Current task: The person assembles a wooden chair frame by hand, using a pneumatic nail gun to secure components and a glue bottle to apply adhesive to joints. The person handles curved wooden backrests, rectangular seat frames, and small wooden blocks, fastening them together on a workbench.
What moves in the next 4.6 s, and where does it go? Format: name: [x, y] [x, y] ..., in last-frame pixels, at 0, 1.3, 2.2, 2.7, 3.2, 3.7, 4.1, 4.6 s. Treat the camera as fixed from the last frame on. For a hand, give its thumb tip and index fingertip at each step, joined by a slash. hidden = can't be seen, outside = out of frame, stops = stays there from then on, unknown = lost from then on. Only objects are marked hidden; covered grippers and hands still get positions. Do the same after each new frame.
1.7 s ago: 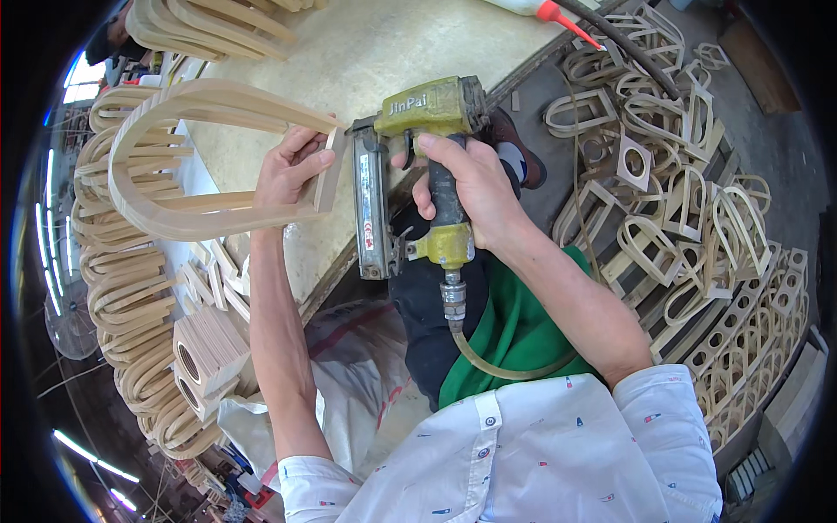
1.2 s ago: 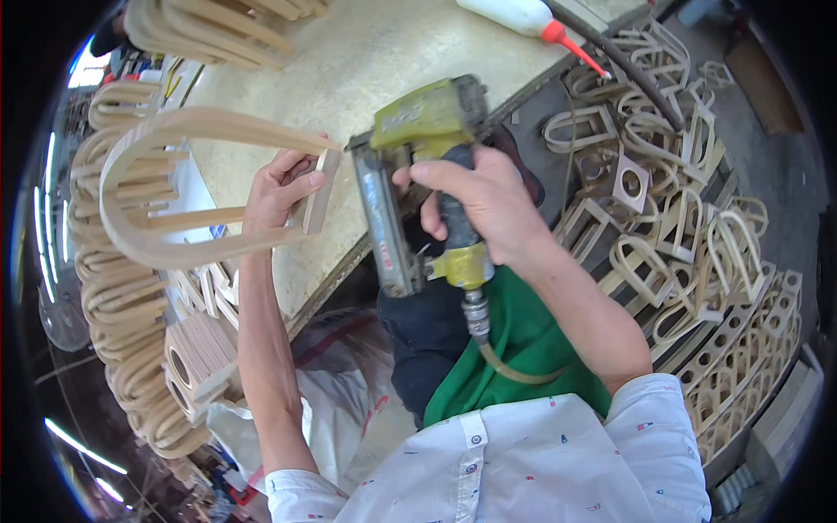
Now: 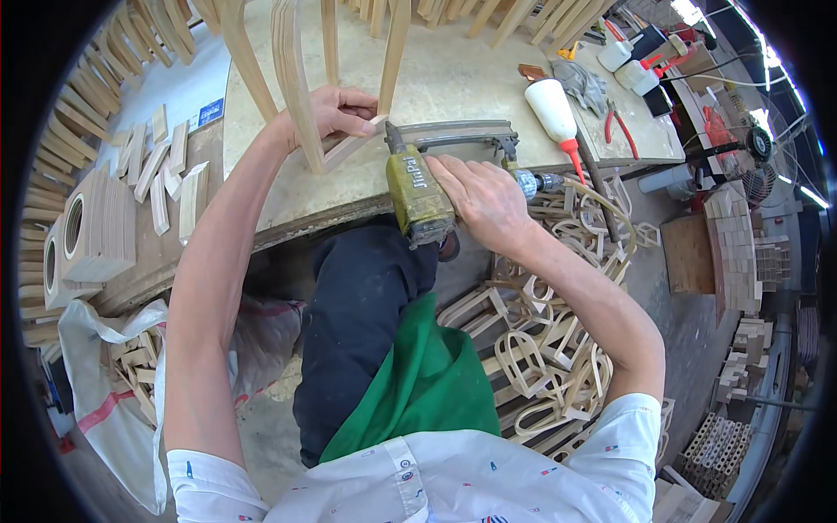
green pneumatic nail gun: [438, 177] [434, 180] [470, 94] stops
arched wooden frame: [303, 78] [299, 80] [339, 57] [322, 65] [279, 66] [264, 73] [267, 70] [296, 71]
short wooden slat: hidden hidden hidden hidden [194, 188] [289, 245] [342, 164] [332, 165]
left hand: [370, 133]/[383, 111] [371, 129]/[383, 111] [278, 119]/[273, 99] [276, 168]/[261, 155] [199, 201]/[180, 206] [300, 217]/[290, 208] [279, 183]/[287, 163] [305, 177]/[312, 158]
right hand: [448, 193]/[434, 156] [451, 195]/[429, 158] [480, 76]/[495, 71] [350, 145]/[365, 137] [344, 109]/[352, 97] [322, 218]/[306, 201] [363, 158]/[361, 143] [362, 159]/[355, 152]

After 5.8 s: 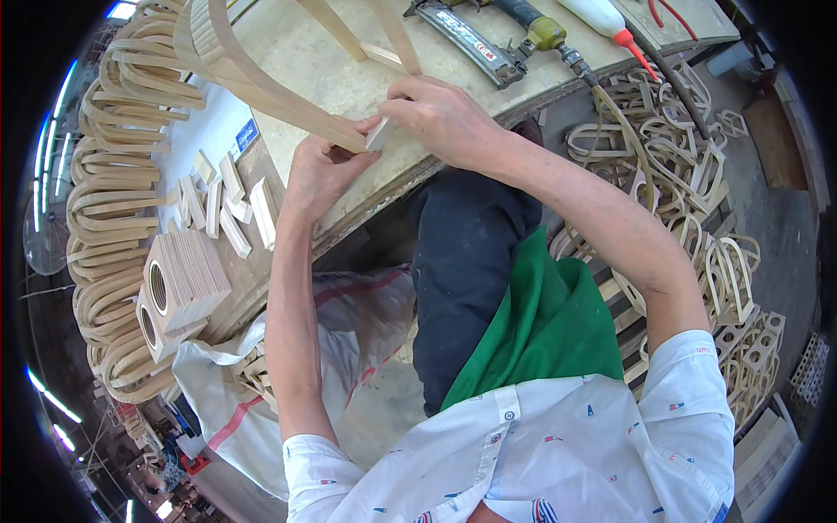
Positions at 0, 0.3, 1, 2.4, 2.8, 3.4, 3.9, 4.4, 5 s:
green pneumatic nail gun: [497, 26] [497, 26] [497, 26] [453, 200] [448, 201] [449, 201] [449, 199] [499, 154] [489, 139]
arched wooden frame: [294, 68] [292, 68] [286, 57] [305, 74] [304, 79] [301, 79] [302, 78] [284, 49] [287, 57]
short wooden slat: [379, 133] [378, 133] [381, 127] [399, 106] [397, 108] [397, 108] [396, 107] [389, 114] [384, 118]
left hand: [374, 154]/[376, 125] [373, 155]/[376, 126] [373, 158]/[369, 148] [375, 149]/[374, 127] [376, 149]/[375, 126] [373, 152]/[372, 132] [371, 151]/[370, 138] [356, 115]/[359, 76] [396, 109]/[401, 71]
right hand: [407, 119]/[391, 112] [406, 120]/[388, 111] [399, 108]/[393, 91] [461, 190]/[452, 180] [456, 194]/[445, 184] [455, 192]/[447, 184] [455, 193]/[445, 189] [516, 139]/[499, 135] [501, 131]/[487, 127]

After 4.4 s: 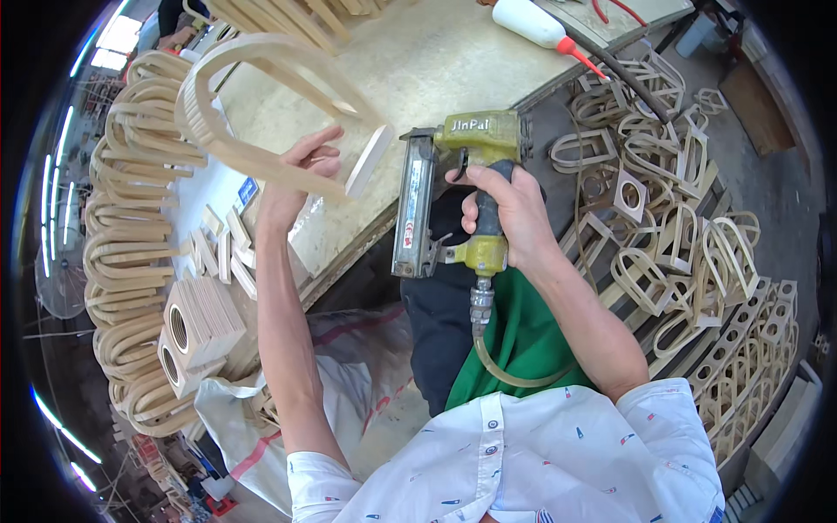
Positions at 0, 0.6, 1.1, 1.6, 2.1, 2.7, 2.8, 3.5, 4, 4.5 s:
green pneumatic nail gun: [464, 183] [458, 165] [454, 165] [458, 157] [489, 132] [457, 155] [460, 153] [443, 150] [445, 165] [441, 168]
arched wooden frame: [268, 115] [263, 129] [265, 124] [282, 116] [304, 123] [305, 130] [303, 128] [314, 123] stops
left hand: [339, 165]/[337, 130] [371, 157]/[372, 120] [371, 153]/[373, 117] [379, 148]/[377, 115] [385, 147]/[387, 107] stops
right hand: [473, 167]/[461, 166] [459, 162]/[449, 160] [460, 160]/[450, 158] [469, 135]/[461, 139] [510, 107]/[497, 102] [468, 129]/[464, 129] [473, 126]/[466, 128] [495, 162]/[444, 125] [478, 175]/[435, 146] [469, 176]/[435, 147]

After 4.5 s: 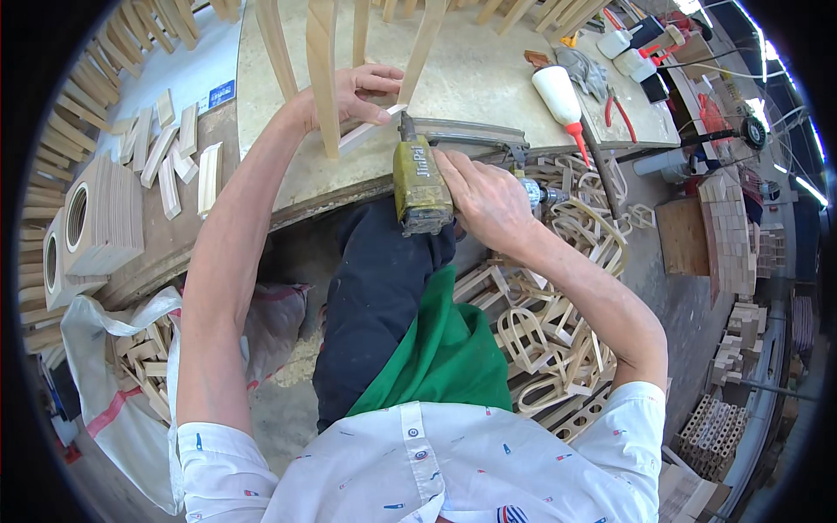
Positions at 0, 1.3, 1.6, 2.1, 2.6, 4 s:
green pneumatic nail gun: [442, 170] [514, 96] [483, 89] stops
arched wooden frame: [332, 65] [341, 48] [334, 46] [345, 54] [336, 42] [307, 36]
short wooden slat: [370, 128] [373, 128] [371, 130] [377, 132] [375, 86] [367, 71]
short wooden slat: hidden hidden hidden hidden [211, 167] [344, 136]
left hand: [386, 121]/[405, 89] [369, 96]/[377, 74] [280, 113]/[272, 89] [286, 115]/[274, 108] [221, 183]/[201, 175] [320, 150]/[325, 129]
right hand: [453, 189]/[441, 149] [519, 76]/[523, 89] [498, 66]/[493, 82] [392, 136]/[406, 105] [389, 103]/[393, 90] [374, 129]/[369, 123]

